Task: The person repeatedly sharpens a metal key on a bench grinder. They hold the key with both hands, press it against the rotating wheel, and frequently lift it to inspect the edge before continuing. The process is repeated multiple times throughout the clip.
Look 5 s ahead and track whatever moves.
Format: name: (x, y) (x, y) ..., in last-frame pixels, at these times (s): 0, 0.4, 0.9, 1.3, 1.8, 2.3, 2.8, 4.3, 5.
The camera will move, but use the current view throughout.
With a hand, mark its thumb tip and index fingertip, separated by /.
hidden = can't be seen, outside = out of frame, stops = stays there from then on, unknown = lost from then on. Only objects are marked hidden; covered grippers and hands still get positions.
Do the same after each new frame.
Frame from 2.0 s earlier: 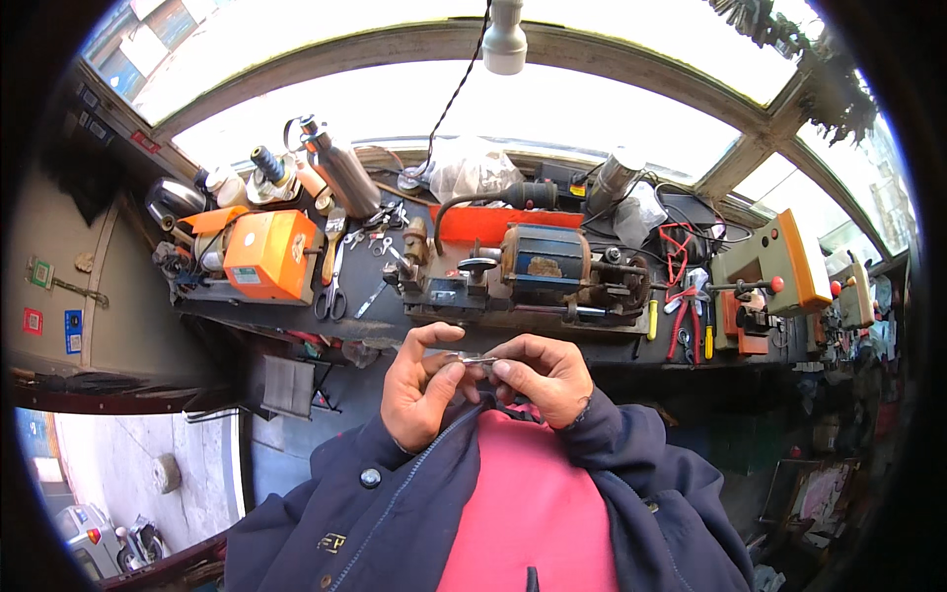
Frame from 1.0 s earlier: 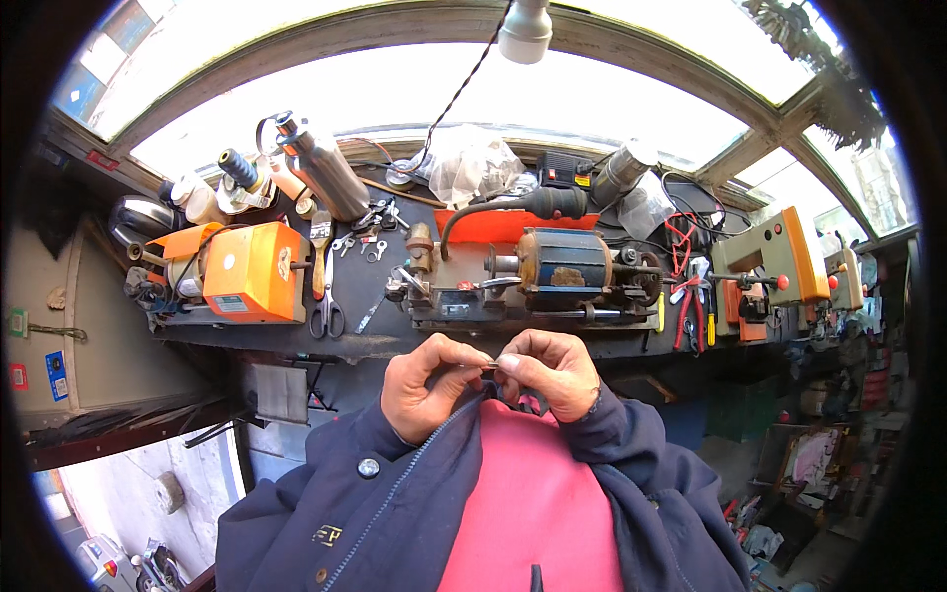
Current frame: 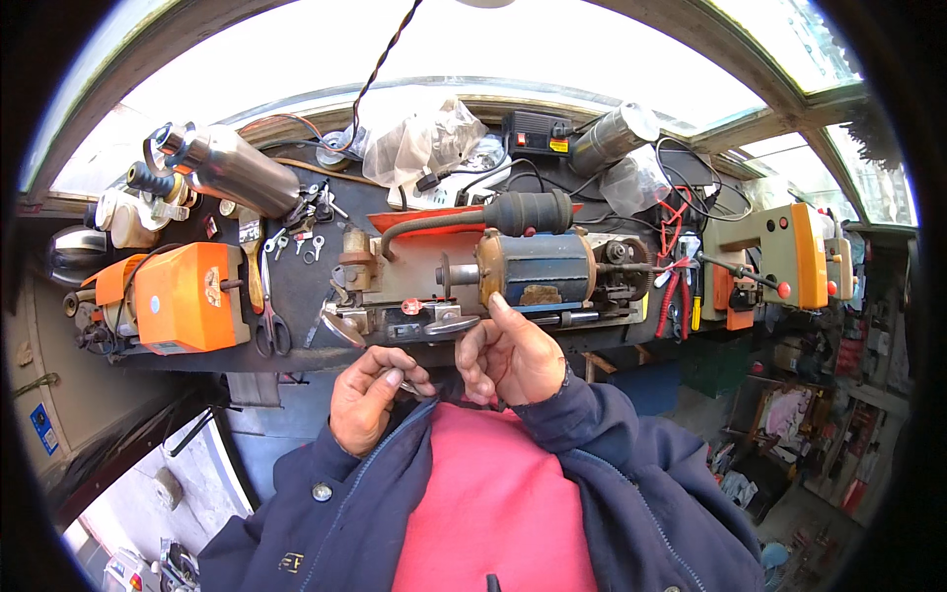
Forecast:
oval metal clamp knob: (453, 326) (449, 328) (449, 329) (446, 328) (444, 325) (443, 323) (439, 315) (398, 335) (443, 329)
left hand: (396, 372)/(409, 360) (407, 359)/(417, 337) (417, 344)/(410, 310) (413, 319)/(418, 297) (413, 310)/(422, 298) (413, 308)/(422, 299) (411, 308)/(422, 300) (468, 292)/(475, 297) (417, 323)/(427, 318)
right hand: (503, 292)/(466, 359) (482, 301)/(465, 364) (480, 305)/(448, 359) (480, 304)/(446, 359) (483, 302)/(443, 357) (482, 303)/(445, 356) (481, 299)/(454, 360) (453, 299)/(496, 336) (488, 329)/(502, 311)

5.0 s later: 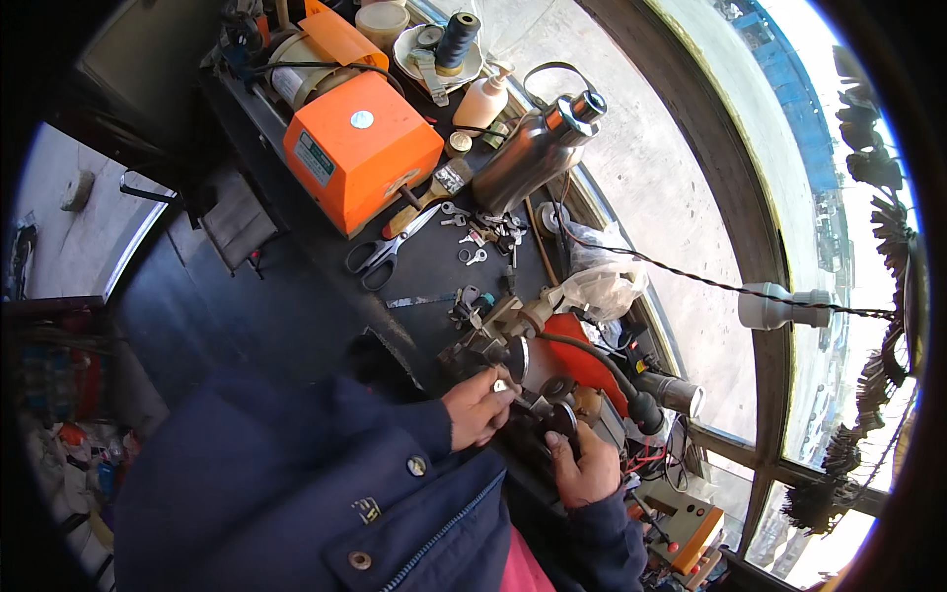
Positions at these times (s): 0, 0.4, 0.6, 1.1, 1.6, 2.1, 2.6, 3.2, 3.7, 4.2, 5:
shiny round-headed silver key: (505, 388) (494, 401) (488, 409) (470, 432) (508, 440) (528, 443) (527, 451) (533, 412) (534, 395) stops
left hand: (505, 391)/(511, 393) (405, 312)/(412, 302) (393, 310)/(403, 285) (478, 402)/(505, 375) (499, 432)/(504, 430) (512, 455)/(503, 465) (514, 470)/(497, 480) (469, 448)/(446, 454) (431, 417)/(414, 421) (433, 405)/(414, 409) (454, 410)/(435, 412)
right hand: (554, 440)/(562, 436) (488, 472)/(492, 457) (496, 461)/(495, 446) (475, 454)/(464, 437) (523, 451)/(515, 440) (534, 455)/(525, 447) (536, 457)/(522, 451) (537, 424)/(527, 419) (541, 404)/(531, 403) (539, 398)/(529, 397) (537, 395)/(527, 403)

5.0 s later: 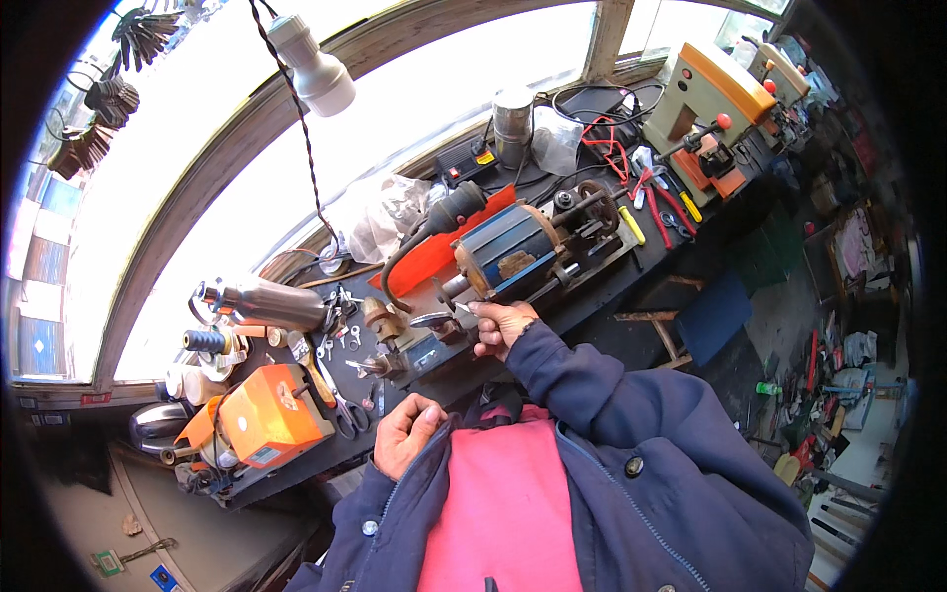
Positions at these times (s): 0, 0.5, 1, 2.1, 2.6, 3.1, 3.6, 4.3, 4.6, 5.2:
shiny round-headed silver key: (466, 309) (464, 311) (468, 337) (476, 403) (523, 402) (557, 401) (521, 381) (450, 381) (444, 369) (433, 344)
left hand: (433, 408)/(441, 419) (436, 402)/(442, 414) (438, 399)/(444, 392) (470, 412)/(452, 381) (529, 408)/(501, 382) (546, 406)/(531, 389) (492, 391)/(494, 380) (414, 373)/(408, 350) (424, 360)/(421, 340) (430, 348)/(431, 327)
right hand: (471, 302)/(480, 312) (469, 303)/(477, 312) (476, 342)/(469, 343) (480, 391)/(465, 384) (538, 390)/(526, 392) (567, 387)/(556, 389) (540, 375)/(533, 374) (462, 362)/(433, 323) (448, 357)/(422, 328) (453, 338)/(427, 316)

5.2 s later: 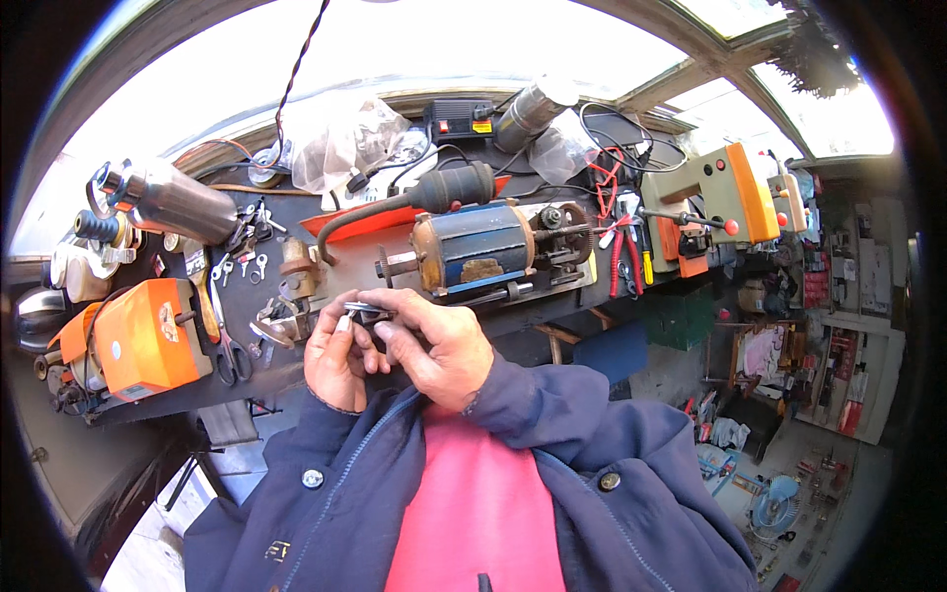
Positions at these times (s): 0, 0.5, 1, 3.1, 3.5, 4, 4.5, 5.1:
shiny round-headed silver key: (351, 314) (365, 309) (361, 315) (372, 308) (370, 306) (367, 312) (377, 306) (384, 305)
oval metal clamp knob: (368, 311) (370, 308) (374, 315) (388, 306) (396, 309) (405, 325) (423, 312) (418, 302)
key-cutting machine clamp carriage: (326, 321) (326, 321) (326, 321) (326, 321) (326, 321) (350, 330) (361, 323) (363, 321)
left hand: (347, 318)/(354, 291) (360, 318)/(372, 297) (363, 317)/(376, 297) (378, 313)/(378, 289) (369, 303)/(390, 296) (366, 307)/(393, 298) (375, 303)/(395, 293) (383, 300)/(402, 294)
right hand: (388, 331)/(366, 295) (408, 318)/(382, 299) (397, 329)/(391, 306) (391, 300)/(415, 350) (395, 318)/(423, 349) (401, 343)/(405, 364) (417, 337)/(448, 373) (415, 319)/(419, 351)

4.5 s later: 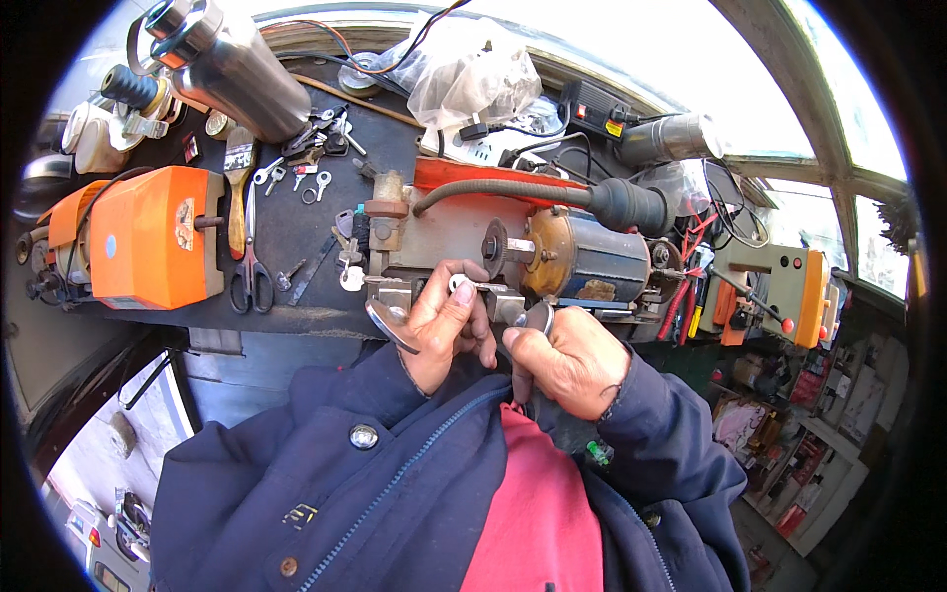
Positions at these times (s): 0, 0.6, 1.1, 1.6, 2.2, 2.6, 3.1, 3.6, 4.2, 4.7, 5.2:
oval metal clamp knob: (539, 321) (544, 313) (550, 316) (537, 323) (520, 325) (522, 324) (532, 313) (531, 314) (525, 313) (525, 311) (525, 323)
left hand: (468, 282)/(487, 275) (474, 280)/(492, 277) (479, 284)/(496, 283) (460, 278)/(483, 276) (456, 275)/(481, 275) (455, 276)/(483, 275) (457, 277)/(482, 272) (457, 277)/(480, 264) (455, 278)/(476, 271) (471, 290)/(477, 267) (480, 338)/(483, 282)
right hand: (514, 343)/(528, 388) (522, 323)/(508, 357) (525, 324)/(527, 371) (502, 344)/(541, 367) (507, 344)/(553, 361) (506, 344)/(556, 364) (519, 312)/(510, 379) (514, 323)/(521, 375) (505, 324)/(524, 376) (506, 321)/(508, 369) (501, 338)/(521, 371)

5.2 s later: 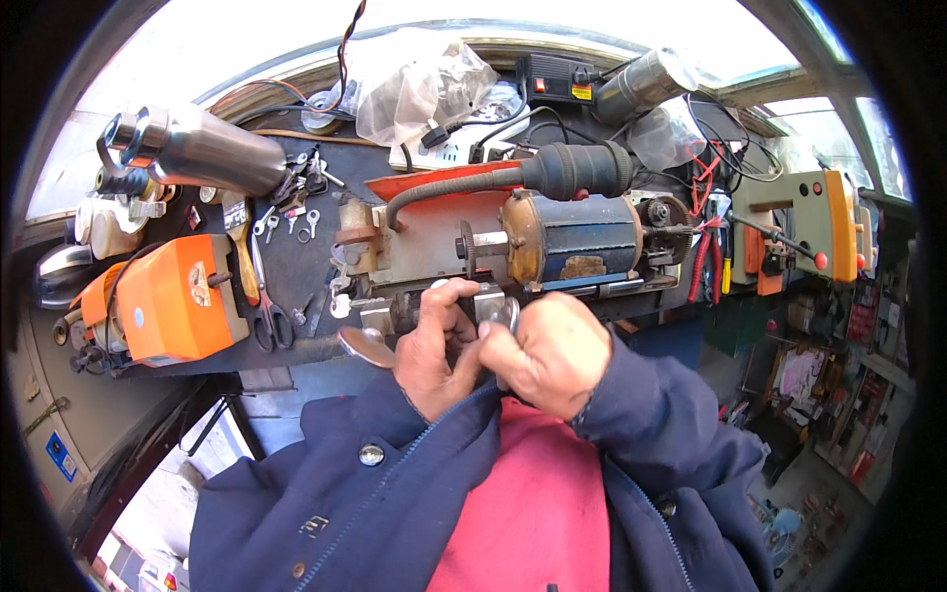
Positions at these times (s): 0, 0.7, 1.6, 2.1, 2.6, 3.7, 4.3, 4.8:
oval metal clamp knob: (511, 317) (513, 336) (511, 357) (512, 324) (512, 315) (503, 323) (504, 316) (495, 311)
left hand: (480, 338)/(468, 282) (507, 336)/(481, 281) (508, 333)/(485, 284) (475, 358)/(479, 345) (414, 337)/(434, 313) (348, 323)/(416, 304) (374, 315)/(428, 308) (441, 360)/(457, 362)
right hand: (483, 336)/(518, 365) (501, 363)/(550, 366) (519, 335)/(491, 385) (514, 298)/(498, 342) (549, 259)/(453, 347) (528, 270)/(467, 353) (541, 267)/(451, 343) (546, 274)/(442, 334)

